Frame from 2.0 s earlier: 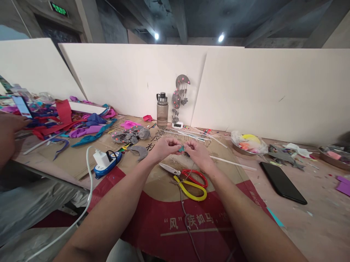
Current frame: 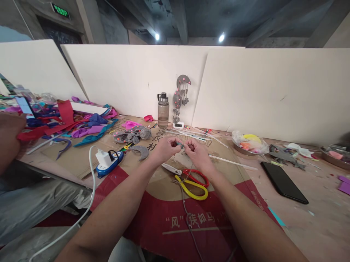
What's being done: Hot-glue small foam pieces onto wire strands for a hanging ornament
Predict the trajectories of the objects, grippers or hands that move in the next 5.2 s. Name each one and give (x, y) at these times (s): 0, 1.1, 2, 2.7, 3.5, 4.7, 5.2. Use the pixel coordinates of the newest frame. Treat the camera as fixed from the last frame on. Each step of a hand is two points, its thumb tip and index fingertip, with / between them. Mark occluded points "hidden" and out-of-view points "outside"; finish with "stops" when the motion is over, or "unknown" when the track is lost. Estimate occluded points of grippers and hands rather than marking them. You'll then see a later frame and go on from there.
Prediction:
small teal foam piece on a thin strand: (182, 145) (183, 148) (183, 148) (182, 148) (177, 141) (165, 128) (172, 133)
blue hot glue gun: hidden (206, 156) (206, 156) (206, 156) (206, 156) (200, 152) (195, 137)
left hand: (179, 148)/(182, 147) (180, 148)/(183, 150) (180, 150)/(185, 149) (181, 150)/(184, 150) (175, 139)/(174, 139) (163, 127)/(162, 127) (172, 132)/(170, 134)
right hand: (185, 146)/(185, 149) (187, 149)/(185, 148) (187, 149)/(186, 149) (186, 149)/(185, 149) (184, 147)/(181, 149) (201, 159)/(202, 159) (192, 149)/(193, 139)

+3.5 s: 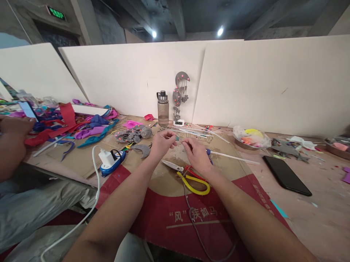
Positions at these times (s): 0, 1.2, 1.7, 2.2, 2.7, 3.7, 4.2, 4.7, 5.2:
small teal foam piece on a thin strand: (177, 138) (165, 126) (172, 131) (175, 134) stops
blue hot glue gun: (207, 152) (201, 148) (195, 134) (193, 137) stops
left hand: (176, 137)/(175, 137) (163, 124)/(162, 125) (172, 129)/(170, 132) (175, 132)/(173, 135) stops
right hand: (184, 143)/(182, 145) (202, 155)/(203, 155) (192, 146)/(194, 135) (192, 147)/(192, 142) stops

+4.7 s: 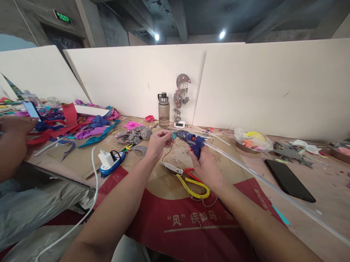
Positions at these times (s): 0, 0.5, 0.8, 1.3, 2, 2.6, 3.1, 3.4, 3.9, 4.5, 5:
small teal foam piece on a thin strand: (174, 135) (174, 136) (173, 136) (172, 134) (178, 137) (179, 139) (181, 141) stops
blue hot glue gun: (194, 140) (194, 141) (194, 141) (197, 139) (206, 156) stops
left hand: (175, 134)/(172, 136) (175, 134)/(172, 136) (174, 133)/(171, 136) (171, 133)/(169, 134) (176, 138)/(177, 137) (177, 140)/(178, 138) (181, 141)/(181, 140) stops
right hand: (191, 150)/(192, 143) (191, 150)/(192, 144) (191, 150)/(192, 145) (193, 151)/(194, 145) (196, 147)/(198, 148) (180, 141)/(181, 143) (183, 142)/(183, 143) (185, 142)/(184, 144) (184, 141)/(184, 143) (184, 141)/(184, 144) (183, 142)/(184, 140)

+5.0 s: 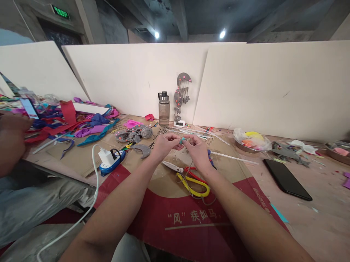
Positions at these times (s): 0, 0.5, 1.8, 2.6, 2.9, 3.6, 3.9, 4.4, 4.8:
small teal foam piece on a thin strand: (182, 140) (183, 142) (181, 140) (158, 129) (155, 128) (170, 133) (174, 134) (177, 136) (178, 138)
blue hot glue gun: (208, 154) (208, 154) (208, 154) (208, 154) (208, 154) (202, 152) (206, 138) (199, 141) (197, 142)
left hand: (182, 140)/(181, 141) (183, 140)/(183, 143) (182, 138)/(179, 140) (158, 127)/(157, 128) (154, 126)/(153, 127) (170, 132)/(166, 135) (175, 134)/(172, 135) (177, 135)/(174, 137) (180, 136)/(176, 138)
right hand: (183, 140)/(185, 139) (185, 141)/(185, 144) (182, 142)/(184, 141) (206, 132)/(208, 139) (203, 186)/(200, 188) (202, 156)/(204, 159) (203, 151)/(203, 144) (197, 153)/(196, 146) (195, 154)/(195, 149)

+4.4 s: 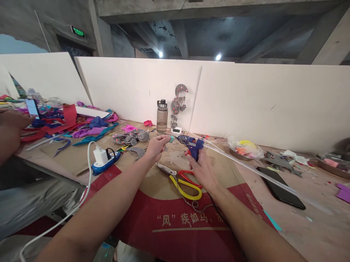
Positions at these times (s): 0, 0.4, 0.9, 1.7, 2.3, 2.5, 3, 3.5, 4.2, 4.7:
small teal foam piece on a thin strand: (172, 139) (173, 140) (174, 140) (174, 141) (175, 140) (176, 142) (176, 140) (176, 139) (178, 143) (180, 145)
blue hot glue gun: (193, 144) (190, 145) (189, 145) (190, 145) (195, 144) (196, 149) (186, 157) stops
left hand: (172, 137)/(169, 140) (175, 138)/(171, 140) (175, 138)/(172, 141) (174, 139)/(171, 141) (176, 139)/(172, 142) (176, 138)/(173, 141) (176, 138)/(174, 140) (175, 139)/(176, 140) (179, 142)/(177, 144) (180, 144)/(177, 147)
right hand: (190, 154)/(189, 149) (188, 155)/(188, 151) (187, 155)/(187, 150) (188, 155)/(187, 151) (191, 152)/(192, 151) (193, 156)/(193, 158) (194, 152)/(195, 153) (176, 142)/(181, 143) (182, 143)/(181, 145) (184, 143)/(183, 143)

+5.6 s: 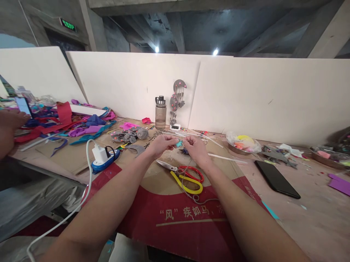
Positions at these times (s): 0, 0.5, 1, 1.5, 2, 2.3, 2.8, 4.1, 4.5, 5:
small teal foam piece on a thin strand: (179, 144) (179, 145) (179, 146) (177, 142) (150, 130) (145, 127) (145, 126) (170, 133) stops
blue hot glue gun: (187, 151) (187, 151) (187, 151) (187, 151) (187, 151) (187, 151) (187, 151) (189, 139) (188, 141) (187, 141)
left hand: (180, 141)/(179, 145) (180, 144)/(180, 146) (178, 145)/(180, 145) (175, 143)/(176, 144) (150, 128)/(150, 129) (144, 127)/(143, 128) (144, 124)/(142, 126) (170, 130)/(168, 134) stops
right hand: (184, 140)/(183, 144) (183, 143)/(182, 144) (183, 144)/(181, 145) (182, 144)/(181, 142) (186, 131)/(185, 137) (213, 104)/(209, 112) (192, 153)/(189, 163) (187, 145)/(186, 143) stops

